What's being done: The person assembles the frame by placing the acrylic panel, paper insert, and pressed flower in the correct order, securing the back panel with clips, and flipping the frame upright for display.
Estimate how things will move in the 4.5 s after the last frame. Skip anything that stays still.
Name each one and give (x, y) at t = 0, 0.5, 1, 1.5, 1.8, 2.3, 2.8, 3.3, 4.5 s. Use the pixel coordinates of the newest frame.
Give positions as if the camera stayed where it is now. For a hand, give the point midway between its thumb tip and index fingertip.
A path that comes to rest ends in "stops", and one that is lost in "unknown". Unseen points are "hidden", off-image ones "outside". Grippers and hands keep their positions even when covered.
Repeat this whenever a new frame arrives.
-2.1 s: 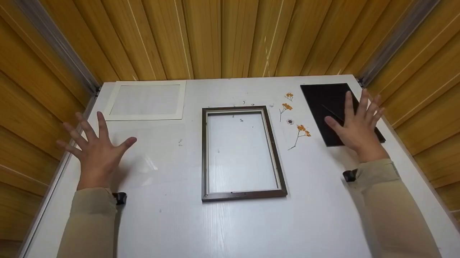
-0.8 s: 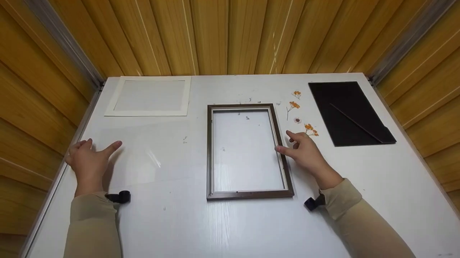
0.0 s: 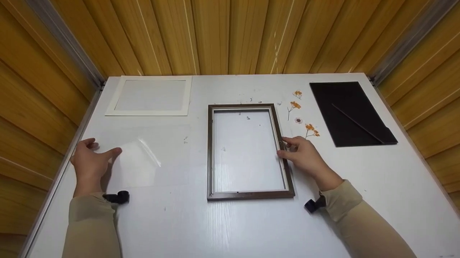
clear acrylic sheet: (146, 153) (136, 123) (128, 110) (146, 115) (154, 121) (163, 128) (176, 129) (192, 132) (215, 130)
brown wooden picture frame: (247, 150) (247, 150) (247, 150) (246, 149) (244, 148) (242, 147) (241, 144) (238, 141) (237, 141)
left hand: (109, 147) (90, 140) (90, 140) (110, 130) (119, 129) (125, 130) (137, 130) (153, 133) (175, 138)

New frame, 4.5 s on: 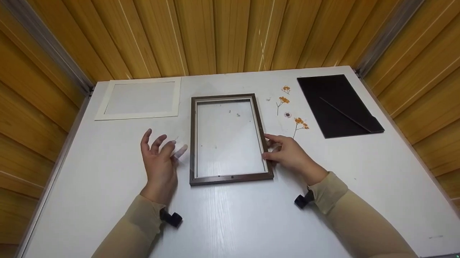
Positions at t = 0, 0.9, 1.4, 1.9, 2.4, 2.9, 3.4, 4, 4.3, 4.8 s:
clear acrylic sheet: (205, 128) (209, 129) (214, 131) (223, 133) (228, 136) stops
left hand: (166, 138) (173, 139) (177, 143) (194, 145) (201, 150) (204, 151) (200, 152) (201, 153) stops

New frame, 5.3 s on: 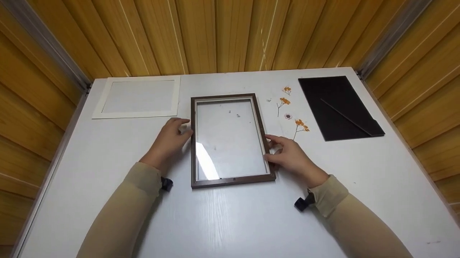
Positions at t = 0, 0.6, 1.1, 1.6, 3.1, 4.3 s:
left hand: (195, 128) (198, 118) (200, 115) (200, 111) (189, 108) (114, 119)

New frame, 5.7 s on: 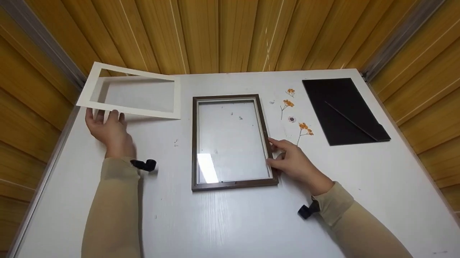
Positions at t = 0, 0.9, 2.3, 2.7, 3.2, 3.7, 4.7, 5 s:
white paper mat: (132, 92) (142, 92) (206, 123) (218, 129) (221, 128) (227, 136) (231, 138) (231, 139)
left hand: (107, 109) (109, 113) (171, 112) (183, 114) (191, 118) (197, 125) (200, 131) (200, 131)

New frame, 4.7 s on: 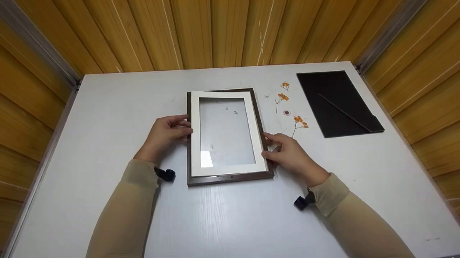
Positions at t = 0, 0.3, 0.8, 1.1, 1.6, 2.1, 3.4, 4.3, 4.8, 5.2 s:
orange pressed flower sprig: (298, 125) (298, 125) (298, 125) (297, 125) (299, 123) (295, 123) (235, 105) (212, 113) stops
right hand: (267, 146) (266, 146) (276, 139) (299, 137) (302, 138) (309, 139) (251, 120) (228, 126) (255, 111) (289, 100)

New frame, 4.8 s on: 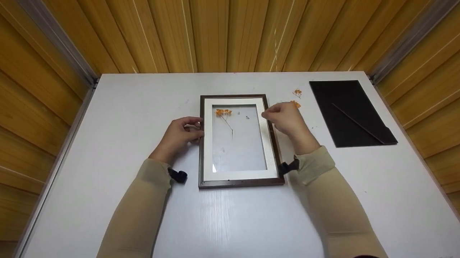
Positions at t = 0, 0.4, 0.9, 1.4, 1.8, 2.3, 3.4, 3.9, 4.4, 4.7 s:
small round purple-centred pressed flower: (296, 120) (296, 120) (296, 120) (295, 120) (295, 121) (294, 122) (248, 115) (242, 115) stops
right hand: (268, 117) (302, 108) (300, 118) (299, 121) (300, 123) (299, 125) (253, 118) (249, 117) (247, 114) (256, 107)

